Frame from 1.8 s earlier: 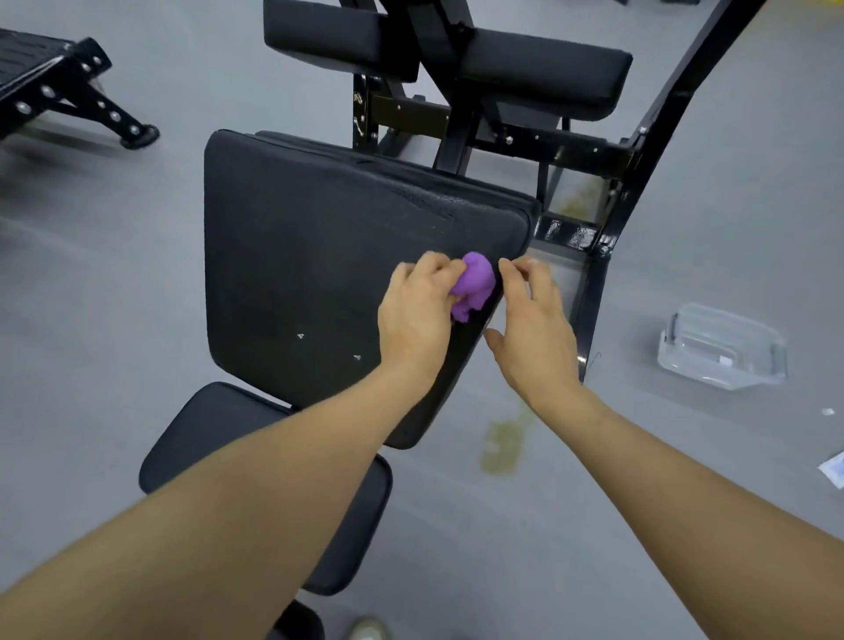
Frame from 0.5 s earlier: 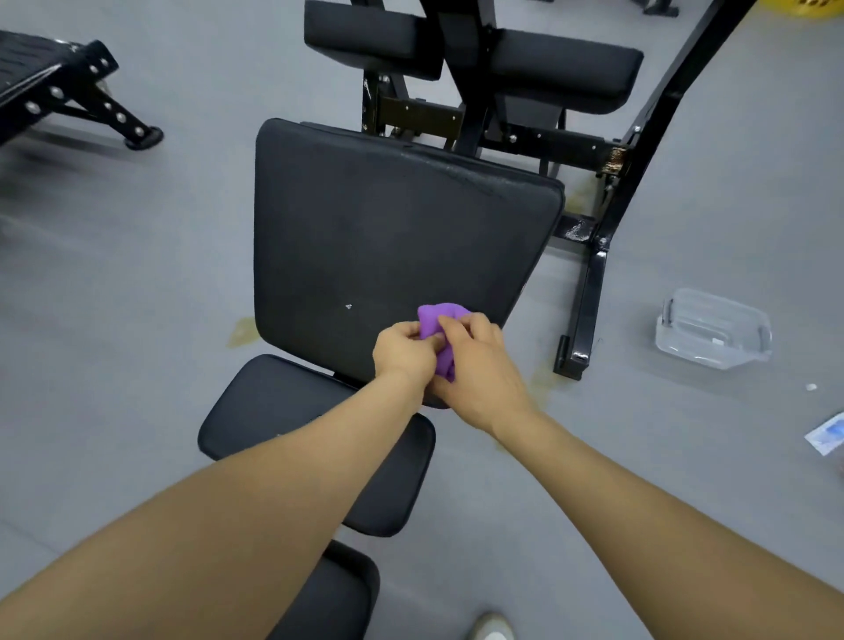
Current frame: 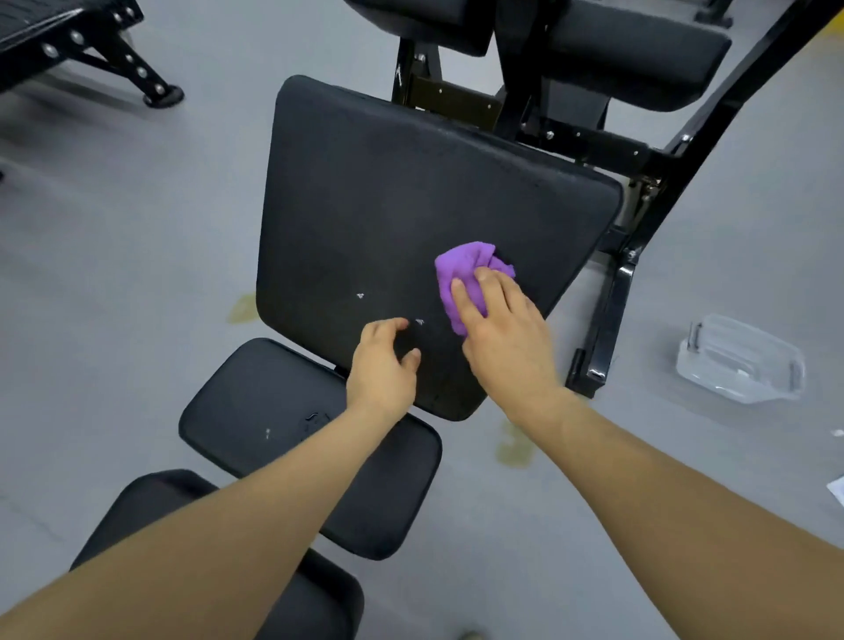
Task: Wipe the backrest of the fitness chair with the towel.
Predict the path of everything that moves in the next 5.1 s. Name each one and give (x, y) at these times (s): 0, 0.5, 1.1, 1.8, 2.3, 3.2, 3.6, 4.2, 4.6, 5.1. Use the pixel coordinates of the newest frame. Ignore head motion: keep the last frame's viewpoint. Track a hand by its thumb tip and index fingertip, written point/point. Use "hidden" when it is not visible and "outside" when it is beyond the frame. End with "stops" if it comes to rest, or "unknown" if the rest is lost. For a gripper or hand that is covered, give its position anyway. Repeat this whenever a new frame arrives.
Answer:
purple towel: (470, 277) (437, 350) (426, 350) (410, 242) (389, 308) (350, 298) (291, 249) (280, 247) (272, 217) (259, 242)
left hand: (413, 343)/(406, 316) (388, 388)/(385, 337) (385, 391)/(385, 337) (384, 396)/(385, 340) (343, 372)/(328, 321) (286, 347)/(280, 295) (285, 350)/(281, 295) (271, 349)/(276, 300) (261, 355)/(264, 330) (260, 359)/(267, 331)
right hand: (484, 338)/(472, 290) (465, 371)/(434, 352) (463, 365)/(430, 339) (441, 265)/(417, 226) (422, 324)/(392, 297) (378, 305)/(358, 292) (322, 264)/(297, 246) (306, 264)/(280, 247) (306, 241)/(271, 212) (289, 258)/(263, 240)

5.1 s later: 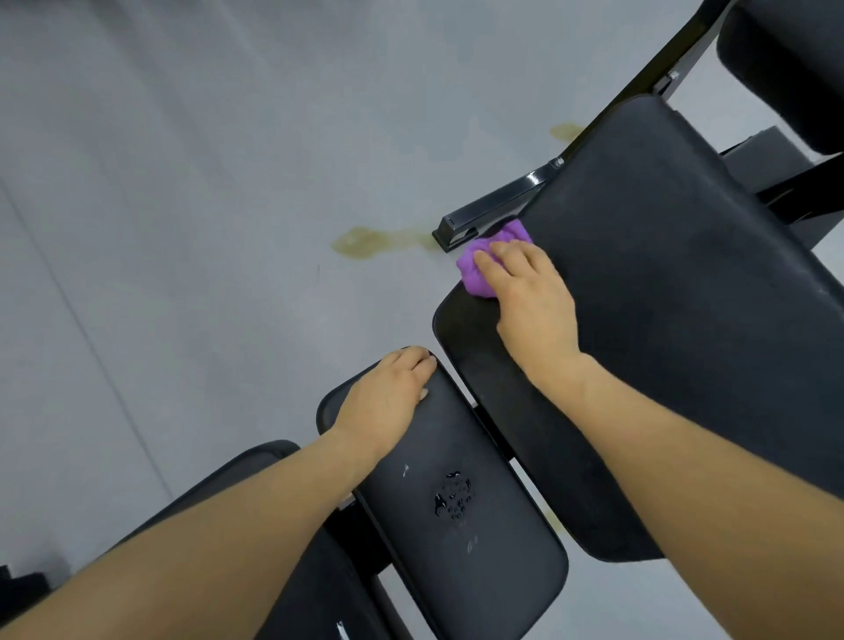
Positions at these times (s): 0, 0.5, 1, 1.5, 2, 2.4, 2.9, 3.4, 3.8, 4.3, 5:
purple towel: (489, 260) (478, 354) (508, 400) (524, 438) (529, 453) (491, 368) (528, 354) (536, 380) (593, 486) (602, 496) (565, 394)
left hand: (422, 380)/(437, 349) (422, 381)/(437, 350) (423, 379)/(436, 348) (425, 378)/(437, 349) (423, 380)/(434, 351) (424, 381)/(434, 352) (489, 510)/(470, 415) (485, 512)/(470, 416) stops
right hand: (513, 296)/(494, 260) (499, 370)/(478, 357) (535, 417)/(505, 399) (550, 459)/(523, 435) (553, 472)/(526, 447) (511, 398)/(496, 378) (554, 398)/(537, 363) (564, 429)/(547, 388) (635, 536)/(607, 487) (641, 536)/(613, 488) (592, 441)/(583, 386)

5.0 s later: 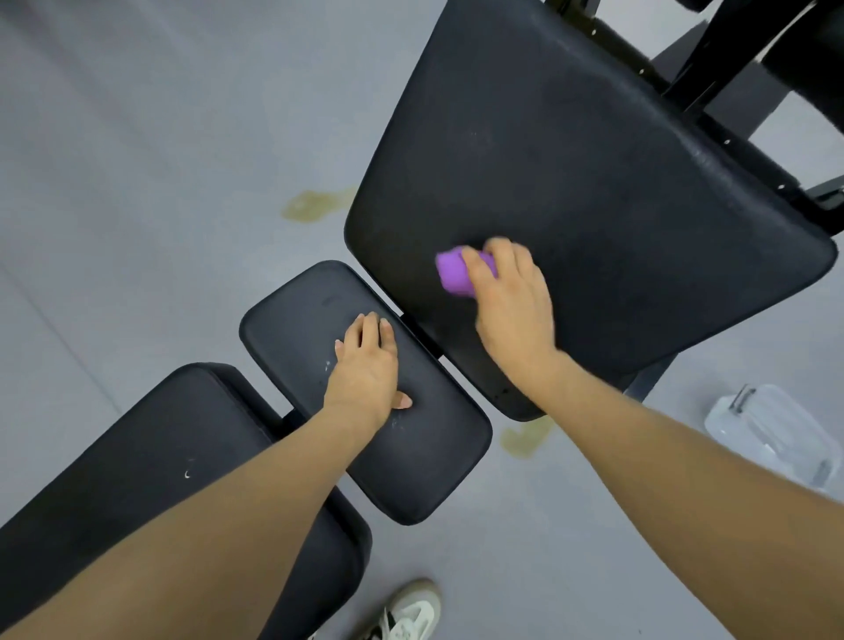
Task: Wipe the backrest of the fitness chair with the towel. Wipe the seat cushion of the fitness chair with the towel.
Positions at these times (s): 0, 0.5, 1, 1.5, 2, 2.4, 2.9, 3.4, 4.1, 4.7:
purple towel: (462, 271) (458, 365) (486, 390) (496, 406) (563, 363) (593, 343) (471, 408) (370, 319) (337, 279) (327, 271)
left hand: (406, 396)/(381, 315) (405, 397)/(382, 314) (407, 396)/(382, 315) (405, 398)/(381, 319) (444, 448)/(431, 364) (444, 448)/(433, 365) (431, 432)/(422, 363) (360, 407)/(320, 316) stops
right hand: (492, 309)/(476, 260) (488, 370)/(469, 350) (512, 403)/(489, 377) (527, 422)/(505, 398) (565, 409)/(572, 357) (595, 384)/(610, 334) (465, 416)/(487, 374) (380, 331)/(384, 292) (351, 284)/(349, 252) (342, 277)/(340, 251)

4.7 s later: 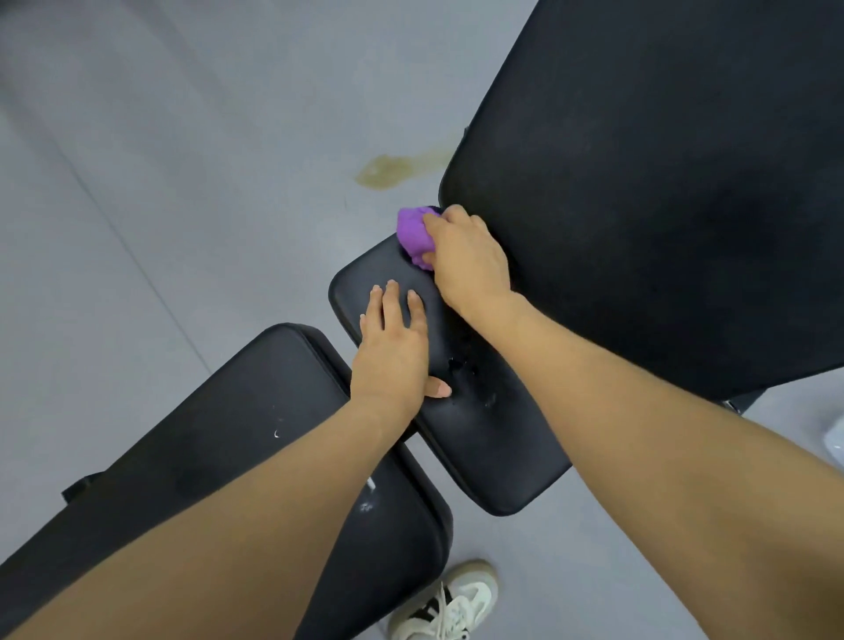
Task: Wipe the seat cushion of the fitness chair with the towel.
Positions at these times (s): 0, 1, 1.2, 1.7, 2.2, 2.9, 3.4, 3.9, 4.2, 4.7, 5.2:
purple towel: (419, 235) (472, 332) (409, 236) (404, 258) (422, 304) (385, 263) (346, 302) (381, 339) (374, 309) (373, 287) (408, 297)
left hand: (449, 382)/(412, 283) (396, 376)/(361, 290) (388, 371)/(361, 288) (388, 373)/(359, 286) (388, 372)/(357, 284) (346, 400)/(291, 325) (345, 404)/(295, 325) stops
right hand: (436, 241)/(435, 213) (489, 357)/(473, 308) (430, 246)/(419, 207) (423, 274)/(410, 235) (445, 327)/(424, 280) (402, 282)/(390, 239) (364, 323)/(343, 277) (404, 359)/(377, 311) (397, 340)/(374, 290) (377, 308)/(368, 256) (416, 327)/(406, 270)

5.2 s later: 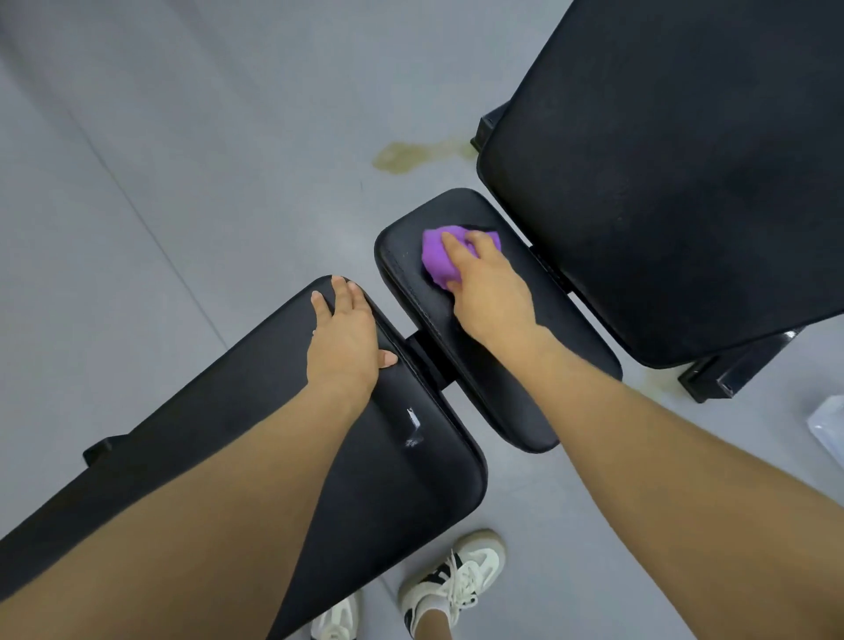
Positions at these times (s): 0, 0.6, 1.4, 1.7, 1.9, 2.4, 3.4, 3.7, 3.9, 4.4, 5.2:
purple towel: (451, 253) (495, 248) (534, 287) (582, 333) (569, 359) (572, 376) (551, 332) (532, 394) (430, 285) (442, 315) (360, 249)
left hand: (387, 353)/(347, 278) (463, 342)/(446, 287) (454, 343)/(447, 295) (459, 341)/(449, 301) (462, 345)/(449, 297) (472, 358)/(460, 300) (472, 357)/(461, 299) (441, 352)/(437, 292) (370, 356)/(341, 285) (365, 363)/(323, 288) (364, 363)/(322, 288)
right hand: (457, 281)/(450, 229) (507, 274)/(504, 224) (544, 315)/(549, 266) (584, 358)/(600, 311) (573, 398)/(589, 342) (570, 411)/(596, 363) (543, 359)/(570, 314) (527, 421)/(545, 368) (433, 313)/(439, 256) (452, 346)/(446, 283) (364, 265)/(354, 229)

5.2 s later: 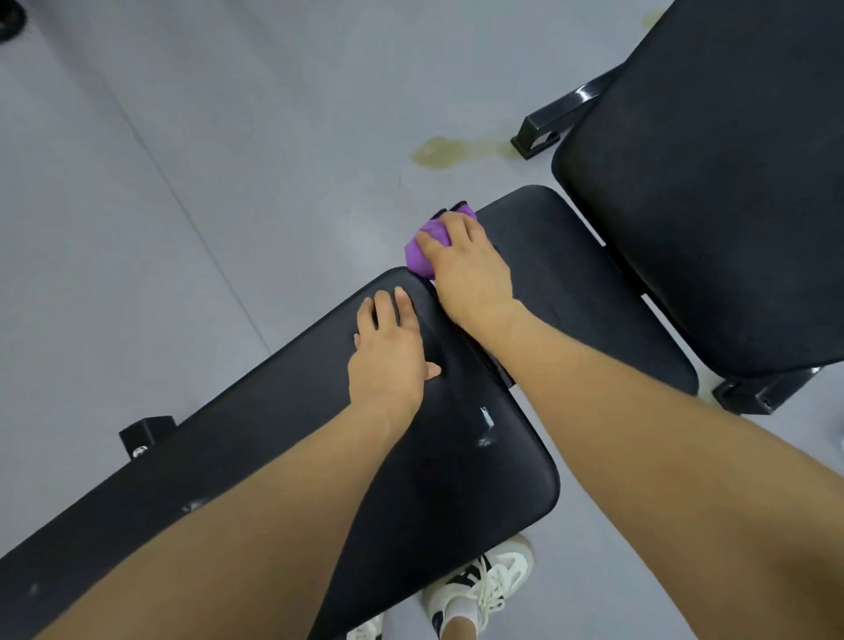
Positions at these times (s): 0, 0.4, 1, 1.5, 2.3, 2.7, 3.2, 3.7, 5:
purple towel: (434, 241) (487, 317) (561, 423) (576, 447) (531, 439) (482, 374) (475, 395) (450, 390) (395, 341)
left hand: (434, 358)/(395, 279) (433, 361)/(395, 280) (445, 404)/(414, 335) (477, 503)/(445, 405) (477, 499)/(448, 401) (477, 502)/(446, 404) (466, 487)/(442, 399) (365, 443)/(345, 346) (399, 362)/(366, 302)
right hand: (438, 259)/(428, 221) (512, 371)/(492, 331) (578, 503)/(562, 451) (595, 525)/(579, 481) (535, 464)/(543, 408) (488, 397)/(496, 343) (471, 426)/(481, 362) (445, 425)/(447, 362) (460, 394)/(470, 356)

